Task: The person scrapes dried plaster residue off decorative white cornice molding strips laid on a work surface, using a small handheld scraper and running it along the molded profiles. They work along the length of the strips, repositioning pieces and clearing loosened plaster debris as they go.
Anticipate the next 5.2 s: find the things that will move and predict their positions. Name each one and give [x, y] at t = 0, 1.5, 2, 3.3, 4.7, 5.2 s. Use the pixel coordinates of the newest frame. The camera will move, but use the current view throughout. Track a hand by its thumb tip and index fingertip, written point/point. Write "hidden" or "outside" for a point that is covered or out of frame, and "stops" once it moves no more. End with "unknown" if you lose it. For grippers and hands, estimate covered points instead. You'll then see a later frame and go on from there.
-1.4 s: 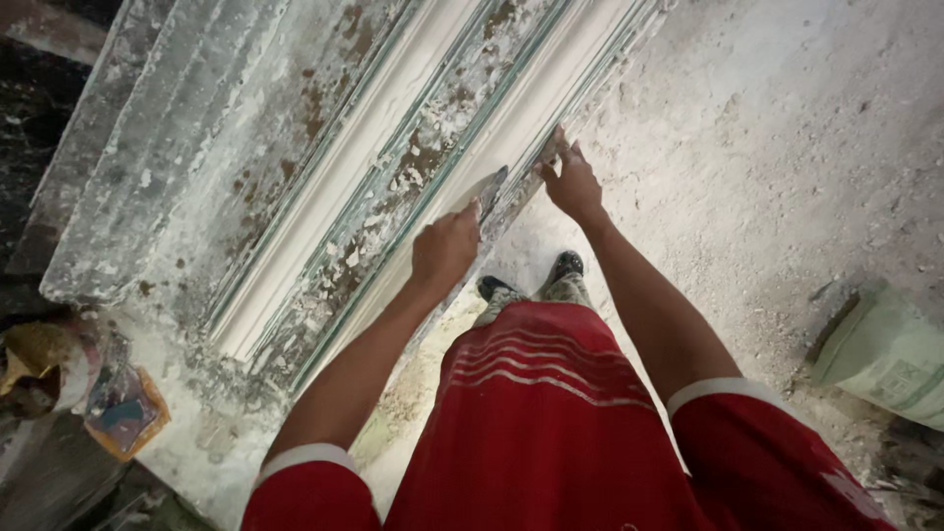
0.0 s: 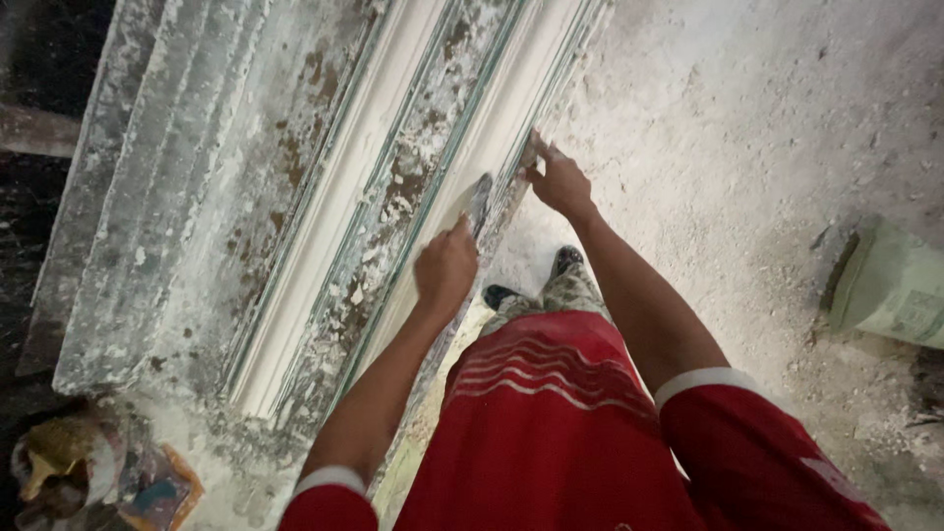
pointed metal scraper: [479, 202] [509, 150] [505, 164] [484, 179] [507, 117] outside
flat brownish scraper blade: [525, 162] [527, 161] [527, 165] [581, 46] [588, 31] [594, 30]
left hand: [473, 232]/[467, 211] [491, 192]/[486, 175] [492, 196]/[488, 174] [477, 220]/[471, 204] [499, 149]/[494, 131] outside
right hand: [510, 171]/[527, 116] [516, 166]/[522, 113] [520, 172]/[526, 121] [572, 24]/outside outside outside

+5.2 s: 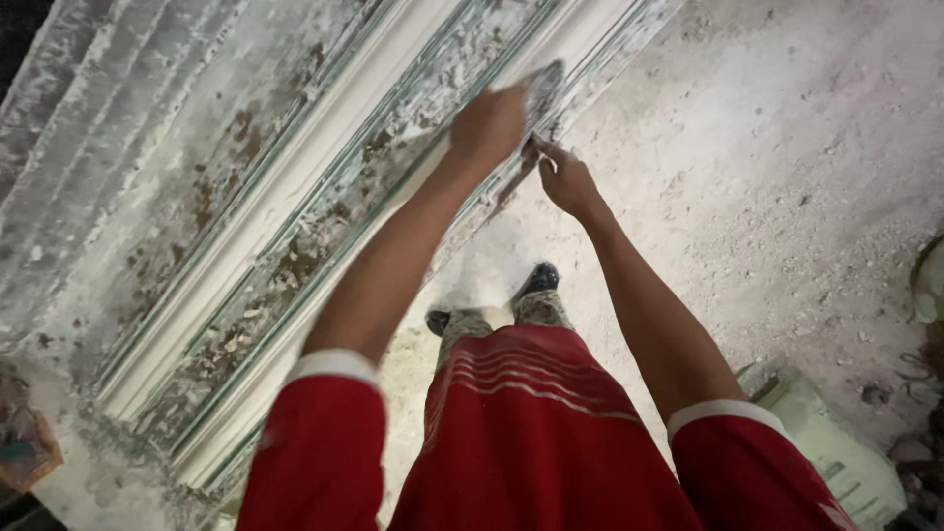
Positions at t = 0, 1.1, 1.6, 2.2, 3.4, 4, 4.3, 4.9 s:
pointed metal scraper: [541, 89] [445, 223] [566, 88] [506, 159] outside [596, 33] outside outside
flat brownish scraper blade: [521, 171] [525, 162] [553, 163] hidden [662, 11] outside outside outside
left hand: [527, 92]/[530, 89] [408, 262]/[415, 229] [566, 94]/[566, 89] [479, 188]/[483, 166] [607, 21]/[609, 20] [572, 56]/[579, 48] outside outside
right hand: [527, 142]/[523, 120] [533, 156]/[533, 98] [531, 148]/[529, 133] [574, 130]/[585, 149] outside outside outside outside

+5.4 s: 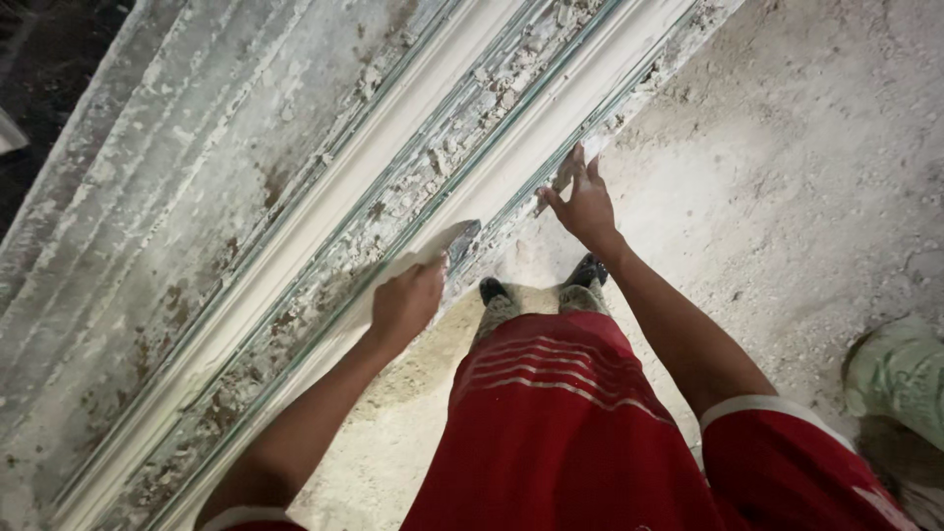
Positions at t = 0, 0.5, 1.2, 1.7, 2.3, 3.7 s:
pointed metal scraper: [460, 242] [612, 80] [623, 68] [650, 42] [675, 23] outside
flat brownish scraper blade: [559, 178] [585, 161] [616, 127] [634, 116] hidden outside
left hand: [441, 268]/[448, 249] [602, 113]/[593, 109] [619, 74]/[610, 84] [625, 76]/[626, 60] [651, 59]/[658, 29] outside
right hand: [525, 183]/[579, 118] [551, 182]/[597, 120] [594, 131]/[630, 69] [610, 136]/[644, 73] [668, 112]/[689, 66] outside

